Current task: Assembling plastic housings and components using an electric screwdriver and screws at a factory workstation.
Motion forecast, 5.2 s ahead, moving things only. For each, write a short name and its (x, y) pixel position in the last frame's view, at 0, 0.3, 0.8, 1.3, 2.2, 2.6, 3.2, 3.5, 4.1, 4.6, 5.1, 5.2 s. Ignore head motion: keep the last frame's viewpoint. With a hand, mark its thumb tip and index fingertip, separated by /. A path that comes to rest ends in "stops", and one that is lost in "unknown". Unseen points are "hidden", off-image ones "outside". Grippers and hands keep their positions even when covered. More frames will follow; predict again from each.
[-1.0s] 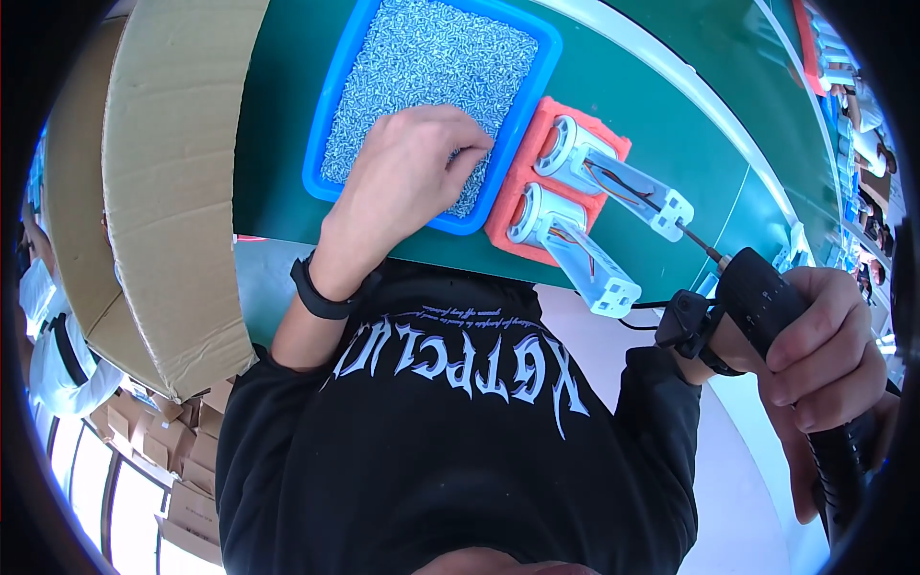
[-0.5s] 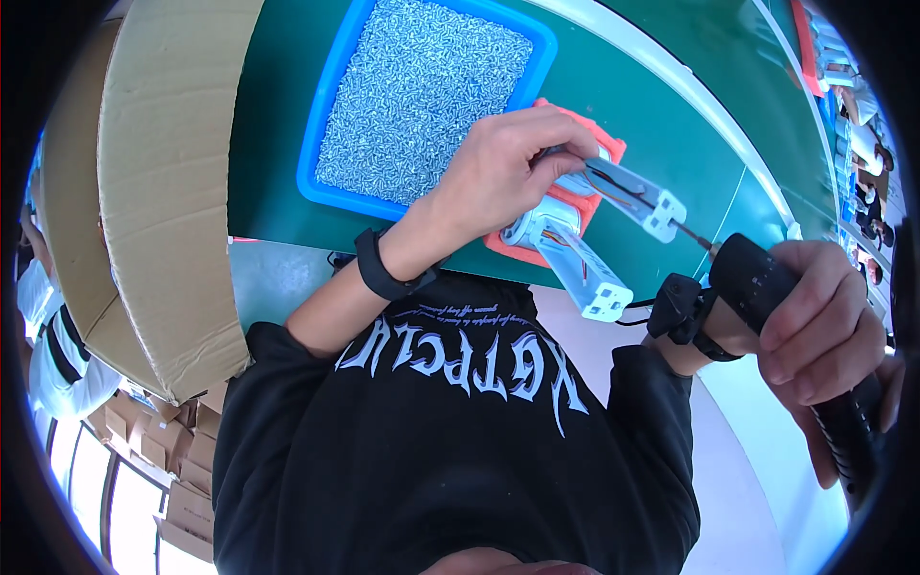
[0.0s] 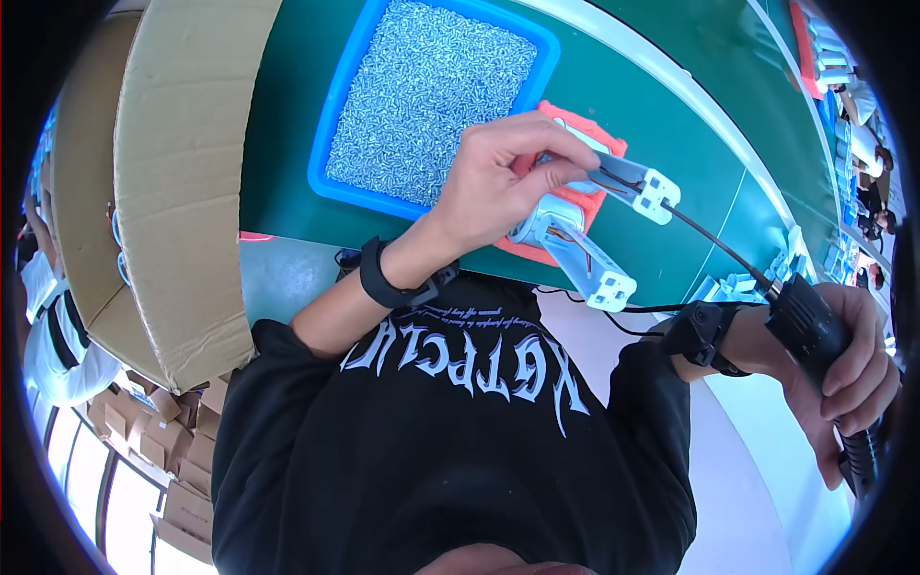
black electric screwdriver: (827, 352) (823, 343) (824, 339) (818, 335) (793, 327) (789, 320) (795, 304) (805, 292) (821, 312) (806, 319) (788, 325) (782, 331)
left hand: (575, 172)/(588, 162) (578, 183)/(592, 174) (579, 177)/(596, 167) (577, 173)/(601, 171) (465, 148)/(468, 143) (458, 127)/(457, 128) (569, 150)/(577, 137) (568, 146)/(580, 141) (574, 167)/(592, 160) (574, 183)/(593, 140) (571, 188)/(590, 152) (559, 187)/(593, 151)
right hand: (828, 484)/(840, 435) (832, 477)/(843, 424) (837, 459)/(846, 398) (821, 479)/(836, 410) (774, 500)/(812, 398) (770, 499)/(805, 393) (789, 474)/(808, 366) (817, 474)/(829, 363) unknown

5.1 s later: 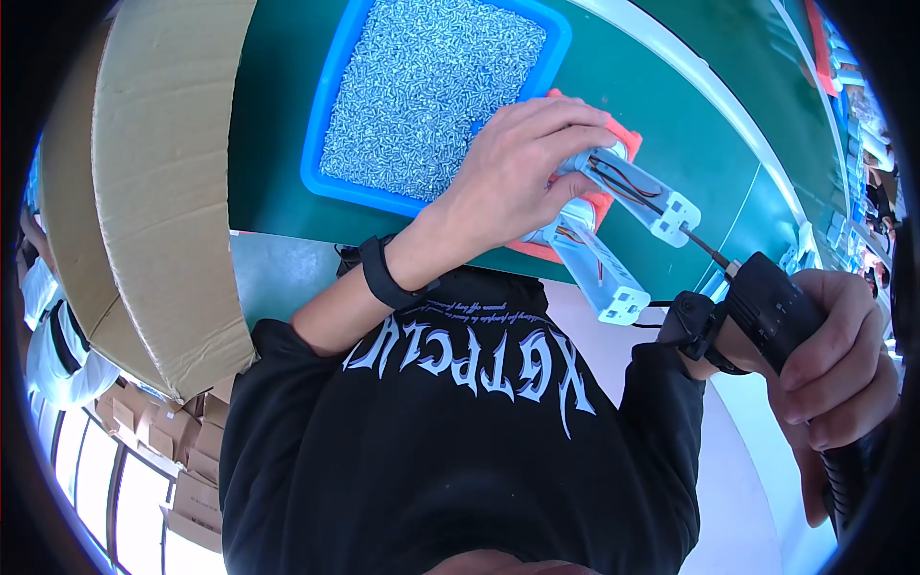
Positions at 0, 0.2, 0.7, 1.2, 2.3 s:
black electric screwdriver: (805, 352) (799, 359) (788, 362) (861, 380) (633, 161)
light blue plastic housing with wires: (625, 183) (623, 187) (622, 189) (620, 169) outside
light blue plastic housing with wires: (586, 260) (586, 260) (586, 260) (586, 260) outside
left hand: (584, 182)/(607, 144) (571, 180)/(609, 143) (571, 177)/(607, 145) (575, 187)/(596, 134) outside
right hand: (780, 450)/(814, 435) (769, 462)/(803, 443) (765, 471)/(792, 438) unknown

